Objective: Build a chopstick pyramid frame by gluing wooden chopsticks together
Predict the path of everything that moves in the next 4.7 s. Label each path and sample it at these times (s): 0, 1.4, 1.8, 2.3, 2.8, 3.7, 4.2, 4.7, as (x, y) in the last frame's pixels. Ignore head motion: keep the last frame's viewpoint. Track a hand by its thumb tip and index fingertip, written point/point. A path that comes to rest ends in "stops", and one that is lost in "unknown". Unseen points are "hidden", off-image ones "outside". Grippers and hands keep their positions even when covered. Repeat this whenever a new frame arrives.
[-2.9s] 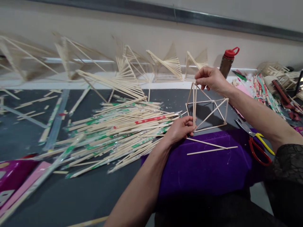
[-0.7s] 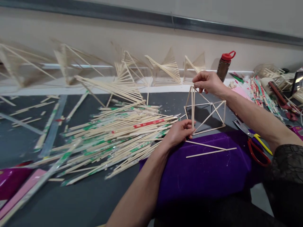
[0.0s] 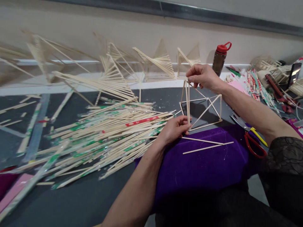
right hand: (187, 82)/(187, 78) (185, 81)/(187, 78) (186, 82)/(187, 79) (185, 80)/(187, 77) (179, 74)/(180, 71) (180, 79)/(179, 75) (184, 77)/(182, 75) (181, 81)/(182, 77)

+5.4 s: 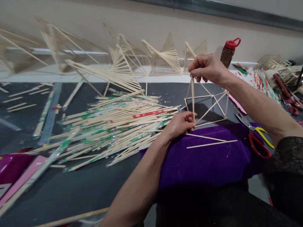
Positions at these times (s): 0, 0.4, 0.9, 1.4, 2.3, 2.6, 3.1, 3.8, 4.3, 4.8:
right hand: (191, 76)/(189, 72) (191, 76)/(189, 72) (190, 75)/(191, 72) (192, 74)/(194, 71) (191, 77)/(194, 73) (191, 78)/(193, 72) (192, 77)/(193, 74) (191, 78)/(193, 74) (189, 77)/(193, 75) (191, 75)/(196, 73)

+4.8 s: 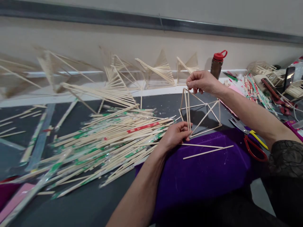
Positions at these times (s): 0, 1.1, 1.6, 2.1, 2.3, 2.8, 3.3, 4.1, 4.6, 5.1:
chopstick pyramid frame: (200, 113) (200, 113) (201, 112) (201, 108) (202, 110) (202, 109) (196, 109) (198, 109) stops
single wooden chopstick: (189, 112) (186, 109) (188, 105) (192, 96) (194, 97) (197, 93) (202, 94) (205, 94) (203, 92) (206, 93)
left hand: (193, 132)/(193, 126) (192, 130)/(191, 126) (189, 127)/(191, 122) (180, 111)/(178, 105) (197, 121)/(192, 113) (188, 119)/(189, 118) (176, 112)/(178, 109) (184, 118)/(183, 119) (196, 126)/(195, 127) (199, 125)/(197, 128)
right hand: (183, 86)/(188, 84) (214, 43)/(213, 45) (203, 98)/(201, 99) (211, 97)/(211, 101) (212, 100)/(212, 104) (211, 102)/(211, 106) (208, 110)/(209, 114) (208, 111)/(210, 115) (209, 109)/(208, 112) (212, 109)/(212, 113)

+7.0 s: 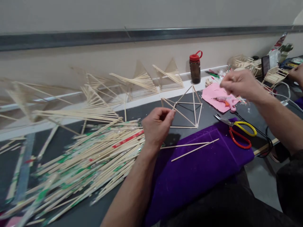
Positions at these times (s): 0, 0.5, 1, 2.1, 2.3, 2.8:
chopstick pyramid frame: (183, 109) (183, 109) (192, 112) (189, 112) (189, 112) (186, 109)
left hand: (171, 111)/(171, 115) (184, 124)/(184, 125) (194, 93)/(197, 91) (179, 122)/(178, 120) (173, 117)/(166, 108) (171, 115)/(173, 113)
right hand: (220, 85)/(223, 90) (207, 89)/(205, 83) (198, 93)/(197, 90) (214, 96)/(227, 103) (212, 106)/(209, 100) (200, 99)/(199, 99)

